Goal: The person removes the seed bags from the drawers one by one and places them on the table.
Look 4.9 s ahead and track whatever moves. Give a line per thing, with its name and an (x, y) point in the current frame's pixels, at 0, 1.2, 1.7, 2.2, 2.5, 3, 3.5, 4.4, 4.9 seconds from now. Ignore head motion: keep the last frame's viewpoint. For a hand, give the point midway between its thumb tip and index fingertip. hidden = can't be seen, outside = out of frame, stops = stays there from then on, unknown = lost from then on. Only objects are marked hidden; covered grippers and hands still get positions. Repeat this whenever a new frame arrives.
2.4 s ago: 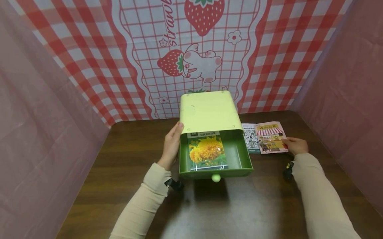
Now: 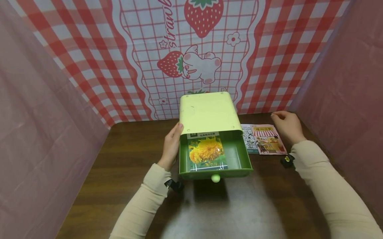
right hand: (275, 114) (215, 147) (214, 150) (215, 153) (214, 152) (209, 150) (212, 144) (220, 137) (216, 145)

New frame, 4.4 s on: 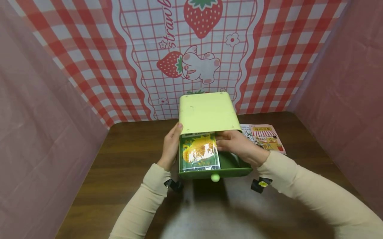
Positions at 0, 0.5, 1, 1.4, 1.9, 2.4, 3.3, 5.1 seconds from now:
yellow sunflower seed packet: (200, 151) (200, 150) (200, 150) (201, 149) (206, 146) (208, 147) (216, 163) (294, 114)
right hand: (219, 137) (215, 145) (212, 151) (214, 149) (221, 144) (227, 145) (227, 158) (304, 116)

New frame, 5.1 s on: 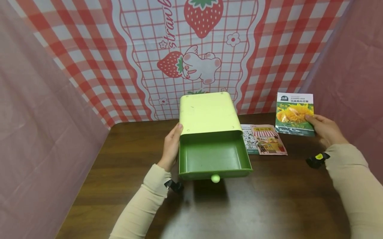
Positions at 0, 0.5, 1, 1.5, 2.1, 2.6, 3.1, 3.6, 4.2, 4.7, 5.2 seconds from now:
yellow sunflower seed packet: (295, 114) (296, 125) (289, 135) (287, 135) (287, 136) (286, 138) stops
right hand: (306, 116) (306, 124) (307, 133) (303, 132) (304, 137) (303, 141) (301, 144) (301, 145) (291, 124) (275, 114) (251, 134)

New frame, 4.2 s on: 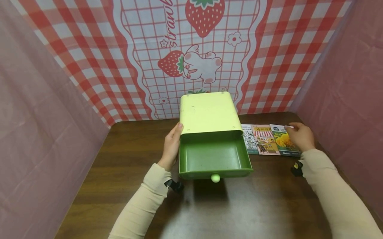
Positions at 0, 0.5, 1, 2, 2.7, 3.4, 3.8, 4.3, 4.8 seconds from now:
green drawer with round knob: (215, 158) (215, 158) (215, 158) (215, 158) (215, 158) (215, 157) (213, 153) (212, 147) (212, 142)
right hand: (291, 125) (275, 114) (252, 134) (221, 187) (216, 181) (214, 175) (213, 167) (212, 155) (211, 146)

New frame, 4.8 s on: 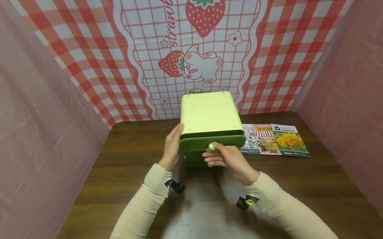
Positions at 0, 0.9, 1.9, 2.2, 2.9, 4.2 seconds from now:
green drawer with round knob: (196, 155) (196, 155) (196, 155) (196, 155) (208, 149) (212, 157)
right hand: (212, 146) (211, 140) (217, 150) (214, 155) (212, 152) (214, 161)

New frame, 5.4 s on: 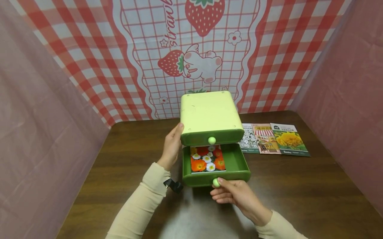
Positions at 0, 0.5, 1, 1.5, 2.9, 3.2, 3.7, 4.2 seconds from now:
right hand: (217, 182) (218, 190) (218, 194) (218, 197) (229, 148) (220, 154) (216, 160) (215, 160)

